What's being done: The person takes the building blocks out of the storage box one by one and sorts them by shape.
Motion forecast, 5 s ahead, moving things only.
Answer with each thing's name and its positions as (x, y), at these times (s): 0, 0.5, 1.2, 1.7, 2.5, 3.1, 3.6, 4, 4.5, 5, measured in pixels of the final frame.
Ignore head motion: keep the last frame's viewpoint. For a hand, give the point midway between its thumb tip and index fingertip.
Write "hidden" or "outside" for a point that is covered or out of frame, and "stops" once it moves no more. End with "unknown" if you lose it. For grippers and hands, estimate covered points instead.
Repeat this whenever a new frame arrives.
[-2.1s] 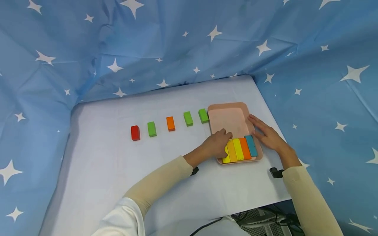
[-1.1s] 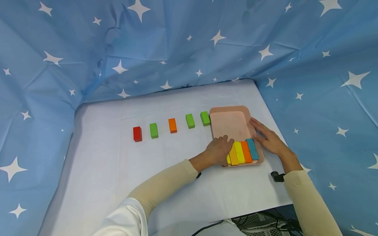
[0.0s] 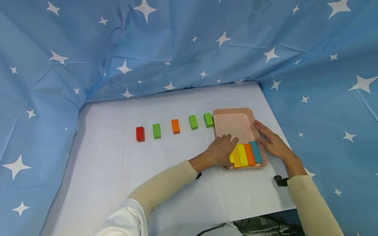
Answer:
long yellow block: (232, 157) (221, 146) (171, 148) (138, 160) (133, 160) (133, 160) (141, 154) stops
left hand: (237, 154) (227, 147) (180, 149) (149, 161) (145, 163) (145, 163) (183, 152) (218, 147) (239, 154) (243, 161)

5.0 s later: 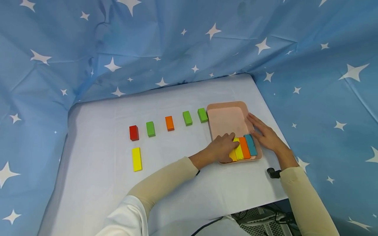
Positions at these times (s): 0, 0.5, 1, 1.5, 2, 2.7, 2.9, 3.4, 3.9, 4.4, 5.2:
long amber block: (233, 154) (232, 154) (232, 153) (218, 145) (178, 148) (155, 157) (153, 159) (149, 158) (148, 158) (147, 152) (147, 152)
left hand: (238, 155) (237, 154) (238, 153) (223, 146) (183, 149) (162, 160) (159, 162) (156, 164) (156, 164) (165, 159) (227, 150)

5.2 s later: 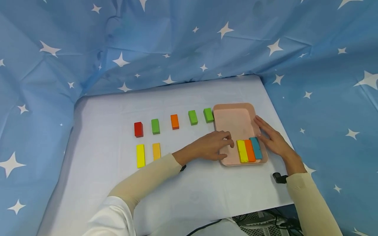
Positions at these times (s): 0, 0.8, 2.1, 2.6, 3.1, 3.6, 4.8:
long yellow block: (242, 151) (244, 153) (226, 144) (187, 148) (179, 152) (178, 152) (179, 146)
left hand: (233, 152) (247, 154) (229, 149) (191, 153) (182, 158) (182, 158) (215, 151)

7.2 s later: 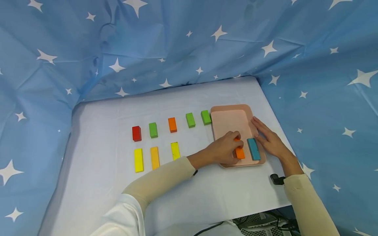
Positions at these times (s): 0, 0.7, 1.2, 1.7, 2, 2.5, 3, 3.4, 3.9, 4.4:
long orange block: (239, 150) (199, 146) (193, 151) (193, 151) (193, 151) (199, 146) stops
left hand: (243, 154) (203, 151) (198, 156) (198, 156) (199, 154) (232, 149) (252, 149) (259, 150) stops

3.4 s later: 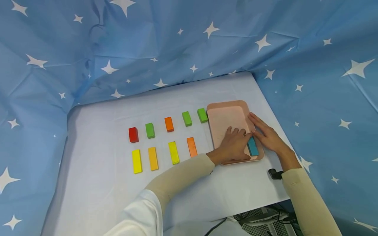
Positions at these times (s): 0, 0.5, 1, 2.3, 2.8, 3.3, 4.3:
long blue block: (253, 146) (253, 147) (252, 146) (197, 132) (204, 139) (205, 143) (208, 146)
left hand: (256, 146) (258, 146) (258, 146) (203, 134) (209, 142) (211, 144) (212, 147)

